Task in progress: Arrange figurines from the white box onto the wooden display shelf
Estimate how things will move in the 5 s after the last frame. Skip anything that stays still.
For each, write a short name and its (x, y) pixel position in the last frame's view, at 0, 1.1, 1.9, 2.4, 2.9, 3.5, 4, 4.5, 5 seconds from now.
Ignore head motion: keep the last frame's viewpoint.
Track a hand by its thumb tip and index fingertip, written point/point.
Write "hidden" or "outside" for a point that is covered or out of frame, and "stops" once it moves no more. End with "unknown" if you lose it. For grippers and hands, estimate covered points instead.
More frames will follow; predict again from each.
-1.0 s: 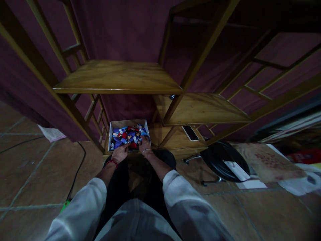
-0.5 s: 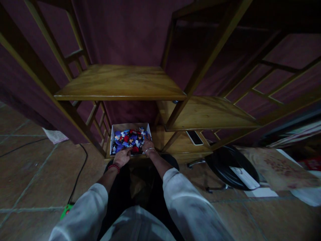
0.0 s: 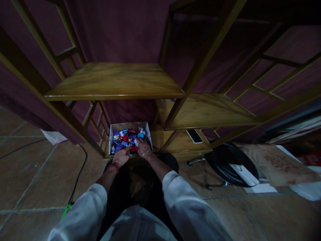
left hand: (129, 151)/(131, 148) (128, 153)/(131, 150) (131, 153)/(134, 151) (130, 152)/(133, 147) (133, 148)/(131, 142) stops
right hand: (139, 146)/(135, 138) (139, 151)/(138, 149) (139, 148)/(137, 147) (142, 146)/(138, 143) (138, 143)/(134, 139) (138, 144)/(133, 141) (137, 144)/(133, 142) (136, 142)/(135, 140) (134, 141)/(134, 140)

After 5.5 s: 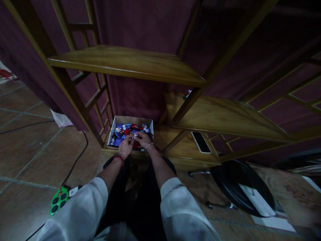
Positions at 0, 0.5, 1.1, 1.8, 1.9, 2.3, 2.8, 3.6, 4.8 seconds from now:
left hand: (133, 141)/(133, 137) (129, 142)/(131, 139) (122, 141)/(122, 138) (123, 141)/(122, 138) (123, 140)/(122, 138) (124, 137)/(123, 136) (126, 138)/(125, 134) (129, 138)/(129, 136) (132, 140)/(133, 139)

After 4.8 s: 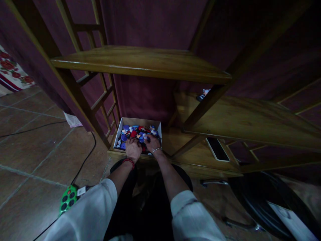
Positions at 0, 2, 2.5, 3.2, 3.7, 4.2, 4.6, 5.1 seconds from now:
left hand: (138, 143)/(139, 142) (146, 137)/(149, 135) (142, 135)/(148, 132) (145, 136)/(150, 134) (139, 136)/(141, 130) (145, 136)/(148, 130) (142, 136)/(146, 132) (136, 138)/(139, 135)

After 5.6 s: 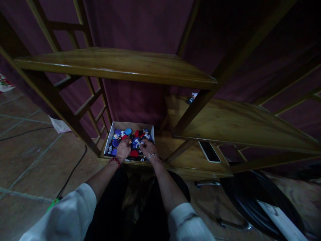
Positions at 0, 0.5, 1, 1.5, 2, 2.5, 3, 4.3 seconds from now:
left hand: (129, 143)/(132, 140) (135, 151)/(139, 149) (130, 153)/(136, 149) (129, 153)/(136, 149) (130, 154)/(132, 151) (130, 149)/(129, 149) (133, 147)/(128, 147) (130, 148)/(130, 144)
right hand: (141, 144)/(141, 142) (144, 144)/(144, 141) (140, 151)/(140, 149) (141, 152)/(140, 150) (139, 151)/(138, 149) (139, 147)/(139, 144) (137, 146)/(137, 143) unknown

